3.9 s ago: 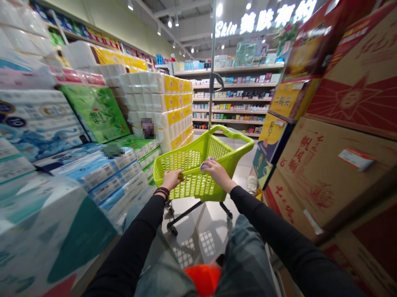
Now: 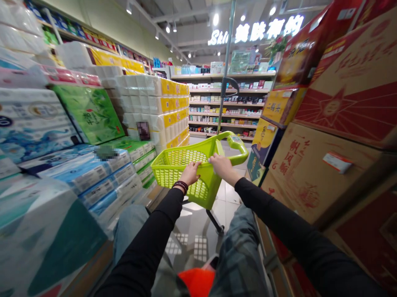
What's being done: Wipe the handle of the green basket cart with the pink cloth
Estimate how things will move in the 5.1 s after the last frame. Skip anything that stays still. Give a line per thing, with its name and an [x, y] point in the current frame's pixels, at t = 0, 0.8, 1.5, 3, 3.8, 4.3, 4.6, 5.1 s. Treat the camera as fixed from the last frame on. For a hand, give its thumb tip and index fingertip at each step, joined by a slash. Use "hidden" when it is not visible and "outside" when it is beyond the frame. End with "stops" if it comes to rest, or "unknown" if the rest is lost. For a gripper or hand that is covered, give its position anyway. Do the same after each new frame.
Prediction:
pink cloth: [212, 160] [231, 156] [236, 159] [201, 187] [202, 170] [205, 163] [208, 159] [213, 158]
left hand: [199, 175]/[201, 163] [198, 175]/[199, 163] [198, 174]/[199, 163] [203, 161]/[207, 158] [201, 158]/[203, 159] [200, 158]/[203, 160] [195, 157]/[198, 160] [191, 155]/[193, 158]
right hand: [215, 161]/[213, 162] [230, 162]/[224, 155] [234, 157]/[234, 155] [203, 189]/[197, 187] [204, 175]/[197, 171] [206, 159]/[206, 159] [208, 160]/[208, 159] [199, 165]/[194, 161]

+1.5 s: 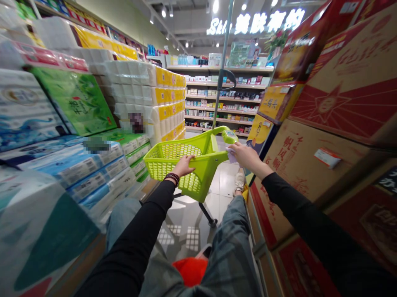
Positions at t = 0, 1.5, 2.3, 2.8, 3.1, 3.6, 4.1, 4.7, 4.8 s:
pink cloth: [232, 153] [196, 181] [198, 164] [201, 157] [204, 153] [209, 153] [208, 150] [192, 148] [188, 149]
left hand: [194, 169]/[195, 157] [199, 155]/[203, 152] [196, 152]/[199, 153] [196, 152]/[199, 154] [191, 151]/[194, 154] [187, 149]/[189, 152] [187, 150]/[189, 153] [187, 147]/[192, 150] [189, 149]/[190, 146]
right hand: [230, 152]/[230, 150] [198, 183]/[192, 181] [199, 169]/[193, 165] [202, 153]/[202, 153] [204, 154]/[204, 153] [195, 159]/[190, 155] [206, 151]/[206, 150] [189, 148]/[191, 150] [192, 149]/[190, 148]

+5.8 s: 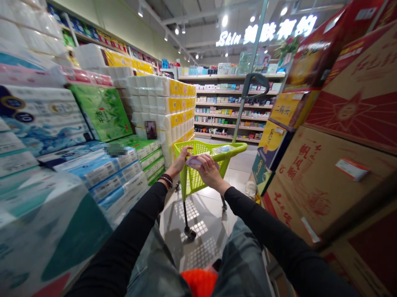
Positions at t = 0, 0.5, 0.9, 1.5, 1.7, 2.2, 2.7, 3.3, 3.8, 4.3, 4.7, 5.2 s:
pink cloth: [196, 163] [199, 157] [211, 149] [210, 148] [209, 150] [204, 154] [202, 153] [214, 154] [212, 162] [208, 161] [218, 155] [206, 152]
right hand: [198, 168]/[191, 166] [206, 163]/[197, 158] [215, 154]/[207, 150] [212, 148]/[207, 147] [210, 150]/[206, 149] [193, 152]/[190, 153] [202, 149]/[199, 149] [206, 148]/[203, 151] [207, 167]/[197, 165] [203, 169]/[195, 169] [210, 157]/[207, 153] [203, 148]/[203, 150]

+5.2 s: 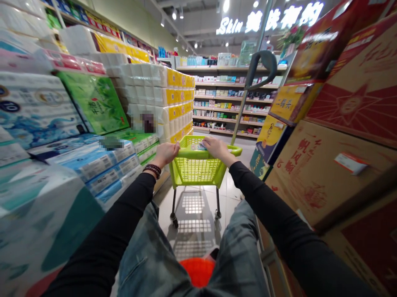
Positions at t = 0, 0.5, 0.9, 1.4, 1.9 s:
pink cloth: [206, 146] [214, 153] [221, 153] [228, 145] [209, 150]
right hand: [203, 142]/[202, 144] [215, 158]/[209, 150] [212, 149]/[209, 146] [233, 144]/[228, 145] [215, 161]/[205, 150]

